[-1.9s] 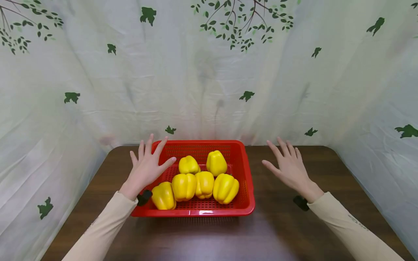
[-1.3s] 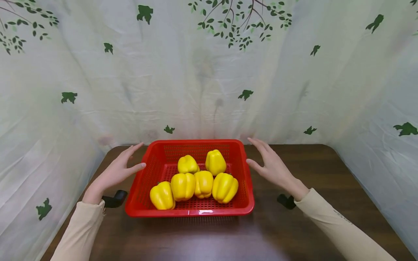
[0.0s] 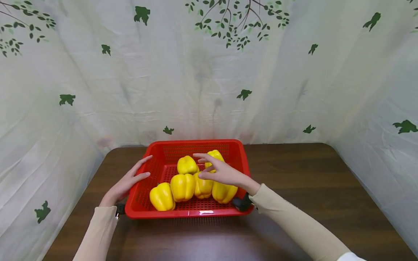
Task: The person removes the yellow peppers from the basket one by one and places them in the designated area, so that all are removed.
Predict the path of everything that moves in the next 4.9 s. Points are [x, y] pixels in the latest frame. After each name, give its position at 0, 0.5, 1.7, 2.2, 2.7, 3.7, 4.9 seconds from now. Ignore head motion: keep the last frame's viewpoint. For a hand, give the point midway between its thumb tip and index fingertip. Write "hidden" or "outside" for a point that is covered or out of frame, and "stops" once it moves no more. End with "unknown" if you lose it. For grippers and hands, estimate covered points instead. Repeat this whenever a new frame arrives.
yellow bell pepper: [183, 187] [183, 187] [182, 187] [182, 186] [183, 180] [197, 163] [228, 153]
right hand: [191, 166] [182, 173] [172, 185] [171, 185] [172, 177] [193, 158] [226, 146]

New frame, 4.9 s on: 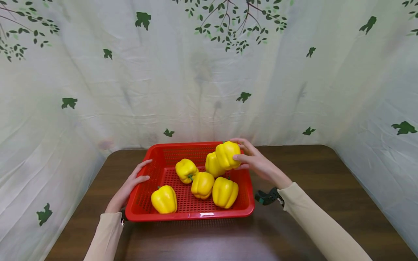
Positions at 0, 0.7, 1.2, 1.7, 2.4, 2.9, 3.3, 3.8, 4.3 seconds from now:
yellow bell pepper: [228, 155] [247, 153] [256, 154] [260, 157] [260, 163] stops
right hand: [226, 148] [244, 146] [253, 147] [258, 149] [258, 156] [257, 159] [257, 158] [258, 157] [265, 152]

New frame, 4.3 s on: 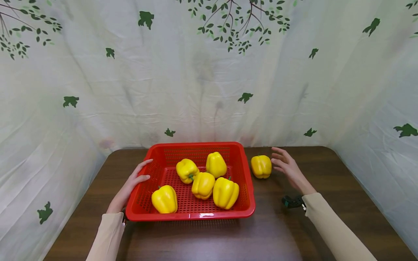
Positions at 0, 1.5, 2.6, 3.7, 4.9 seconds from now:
right hand: [267, 153] [236, 151] [206, 163] [197, 177] [190, 184]

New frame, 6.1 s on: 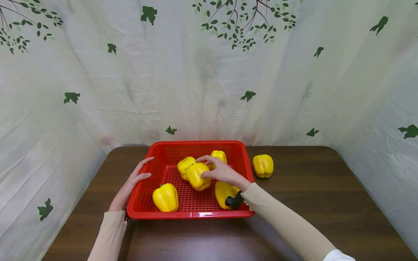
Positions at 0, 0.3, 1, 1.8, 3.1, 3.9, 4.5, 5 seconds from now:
yellow bell pepper: [199, 176] [200, 175] [209, 170] [225, 163] [253, 157] [269, 155] [281, 156] [287, 159]
right hand: [192, 170] [194, 168] [203, 162] [221, 155] [250, 149] [267, 147] [280, 148] [286, 151]

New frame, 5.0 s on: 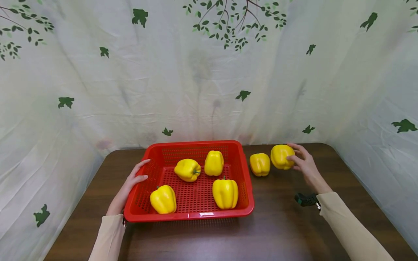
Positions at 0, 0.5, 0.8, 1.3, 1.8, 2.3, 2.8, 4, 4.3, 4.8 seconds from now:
right hand: [282, 149] [281, 154] [279, 155] [277, 156] [282, 153] [278, 151] [263, 152] [221, 168] [217, 174] [213, 183]

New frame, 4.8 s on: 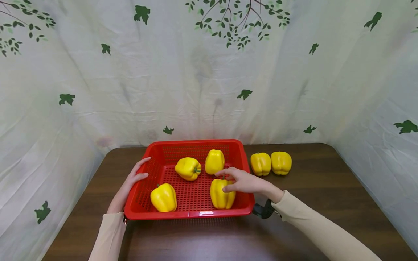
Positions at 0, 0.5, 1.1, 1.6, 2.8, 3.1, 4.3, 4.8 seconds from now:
yellow bell pepper: [223, 194] [224, 194] [223, 196] [221, 196] [216, 199] [215, 198] [226, 174] [238, 166]
right hand: [214, 182] [214, 188] [212, 193] [213, 192] [205, 196] [205, 195] [219, 165] [234, 156]

